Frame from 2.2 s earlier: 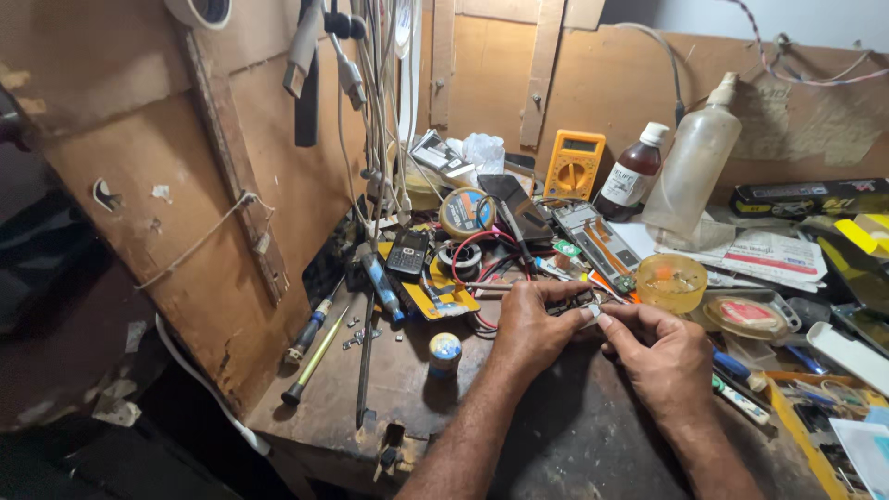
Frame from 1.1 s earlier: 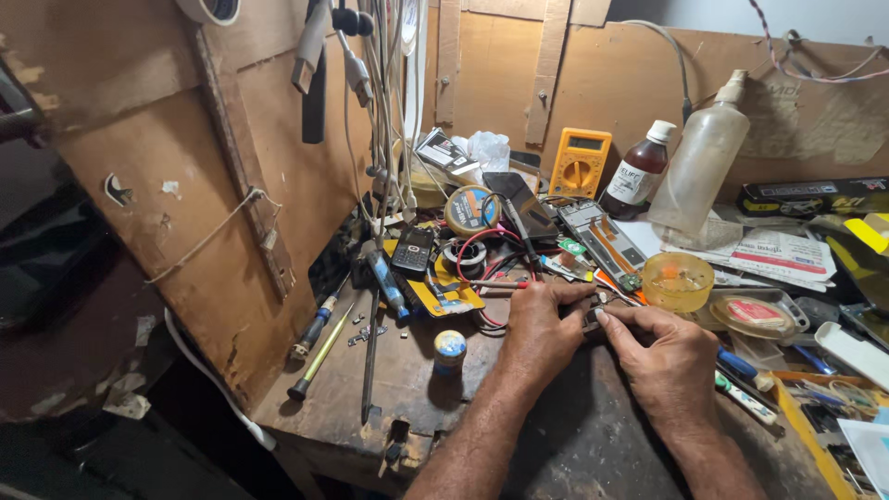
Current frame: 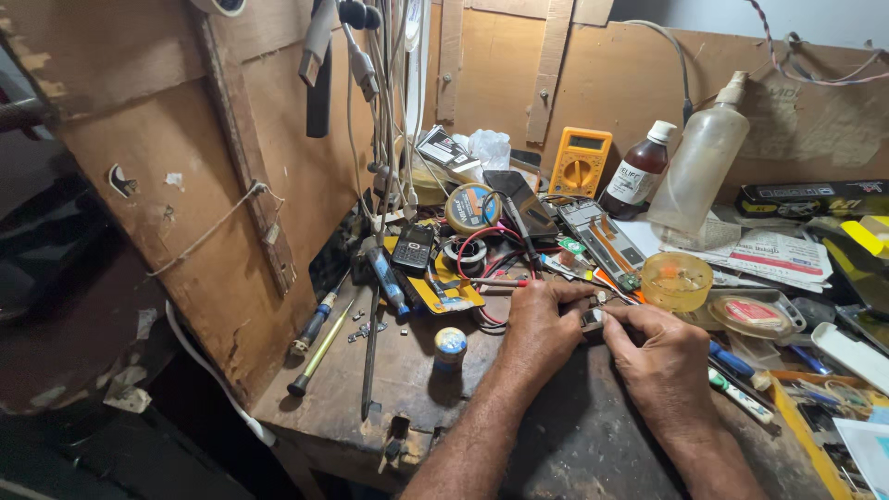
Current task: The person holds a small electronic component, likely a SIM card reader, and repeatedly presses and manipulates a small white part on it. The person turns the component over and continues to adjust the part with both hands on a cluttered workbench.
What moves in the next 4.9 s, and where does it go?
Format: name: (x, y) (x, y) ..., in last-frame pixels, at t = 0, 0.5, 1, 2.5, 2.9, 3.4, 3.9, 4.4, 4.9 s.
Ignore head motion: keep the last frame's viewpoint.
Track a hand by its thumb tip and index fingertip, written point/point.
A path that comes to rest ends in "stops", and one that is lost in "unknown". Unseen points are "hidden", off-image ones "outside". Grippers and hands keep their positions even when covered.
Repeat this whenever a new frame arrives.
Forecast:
left hand: (586, 302)/(594, 286) (586, 301)/(593, 285) (588, 311)/(595, 291) (580, 305)/(594, 285) (585, 313)/(595, 289) (589, 305)/(602, 288) (588, 302)/(600, 285) (598, 315)/(604, 287) (606, 316)/(607, 289)
right hand: (608, 320)/(610, 308) (604, 319)/(609, 306) (603, 320)/(606, 309) (608, 319)/(609, 306) (604, 324)/(605, 309) (600, 326)/(605, 288) (605, 320)/(606, 281) (612, 316)/(616, 284) (628, 304)/(642, 277)

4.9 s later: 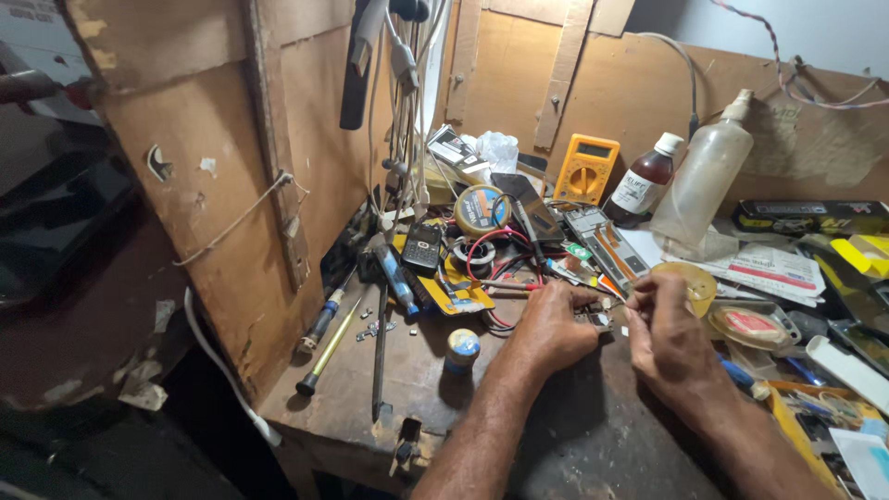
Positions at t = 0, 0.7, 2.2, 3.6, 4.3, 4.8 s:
left hand: (604, 323)/(606, 296) (594, 326)/(603, 295) (596, 327)/(600, 299) (589, 309)/(594, 293) (586, 305)/(585, 297) (585, 307)/(580, 298)
right hand: (627, 312)/(642, 286) (614, 334)/(611, 317) (606, 326)/(617, 313) (624, 320)/(618, 309) (607, 301)/(613, 302) (604, 295)/(609, 302)

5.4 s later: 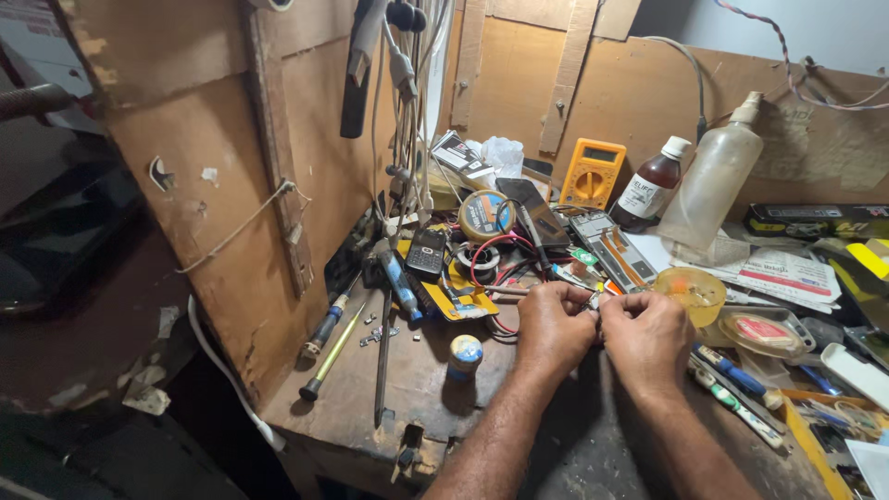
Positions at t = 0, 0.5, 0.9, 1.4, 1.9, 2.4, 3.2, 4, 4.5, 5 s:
right hand: (605, 297)/(616, 309) (605, 297)/(617, 307) (604, 297)/(617, 306) (613, 301)/(615, 307) (604, 295)/(615, 303) (600, 295)/(612, 305) (618, 292)/(625, 297) (603, 298)/(612, 302) (605, 302)/(608, 305) (629, 290)/(634, 297)

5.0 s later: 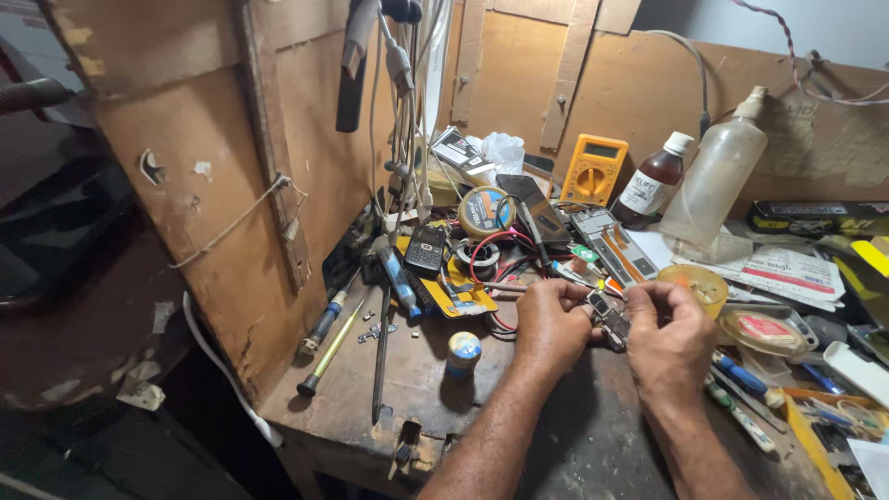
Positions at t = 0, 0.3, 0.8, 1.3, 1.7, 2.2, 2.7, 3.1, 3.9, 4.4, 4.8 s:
small phone circuit board: (608, 318) (610, 314) (603, 313) (602, 317) (590, 322) (594, 335) stops
tiny white square piece: hidden (631, 337) (631, 337) (631, 337) (631, 337) (631, 337) (631, 337) (632, 335) (718, 335) (847, 422) hidden
white and blue paper card: (872, 468) (872, 468) (872, 468) (872, 468) (872, 468) (872, 468) (872, 468) (872, 468) (872, 468) (872, 468) outside
left hand: (592, 306)/(593, 296) (589, 301)/(590, 293) (581, 294)/(592, 278) (582, 294)/(577, 276) (580, 300)/(574, 255) (570, 313)/(578, 266) (571, 332)/(574, 283) (573, 330)/(576, 286) (572, 326)/(577, 292) (566, 324)/(572, 288) (565, 329)/(572, 289)
right hand: (631, 288)/(636, 295) (644, 294)/(648, 300) (649, 314)/(653, 321) (645, 314)/(650, 321) (654, 313)/(659, 322) (644, 314)/(649, 322) (645, 329)/(659, 326) (638, 335)/(649, 332) (731, 333)/(751, 331) (861, 414)/(863, 426) (859, 446)/outside

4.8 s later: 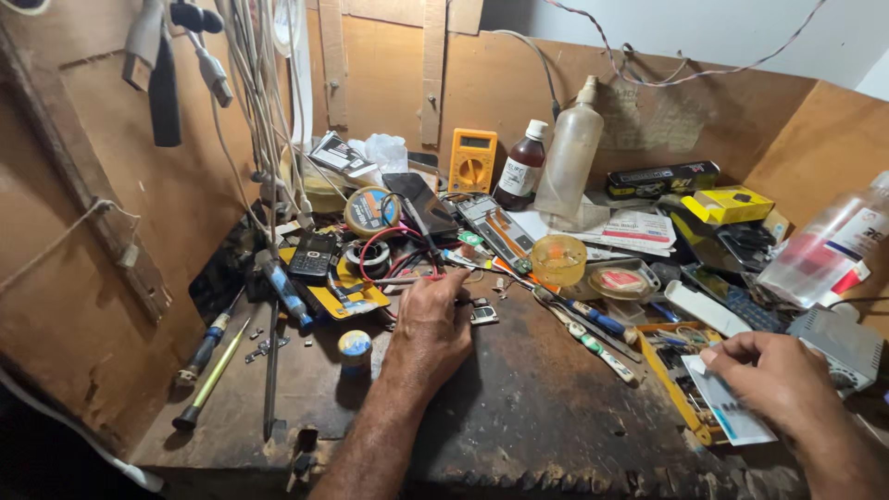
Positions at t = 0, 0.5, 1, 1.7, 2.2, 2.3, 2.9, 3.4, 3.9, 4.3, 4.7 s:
small phone circuit board: (482, 312) (482, 312) (477, 314) (485, 310) (479, 312) (477, 313) (479, 311) (479, 310) (486, 303) (496, 280) (494, 282)
white and blue paper card: (726, 401) (727, 402) (715, 387) stops
left hand: (466, 310)/(467, 273) (466, 314)/(466, 272) (475, 318)/(470, 276) (480, 321)/(477, 265) (475, 328)/(459, 268) (475, 329)/(459, 271) (476, 328)/(460, 275) (477, 327)/(461, 273) (479, 319)/(472, 262) (478, 273)/(463, 246) (485, 282)/(483, 260)
right hand: (707, 360)/(728, 361) (702, 365)/(725, 366) (738, 352)/(741, 344) (510, 303)/(509, 293) (513, 326)/(508, 305) (504, 336)/(500, 309) (519, 331)/(518, 309) (516, 325)/(527, 326) (525, 314)/(531, 308) (520, 294)/(525, 272) (509, 289)/(508, 263)

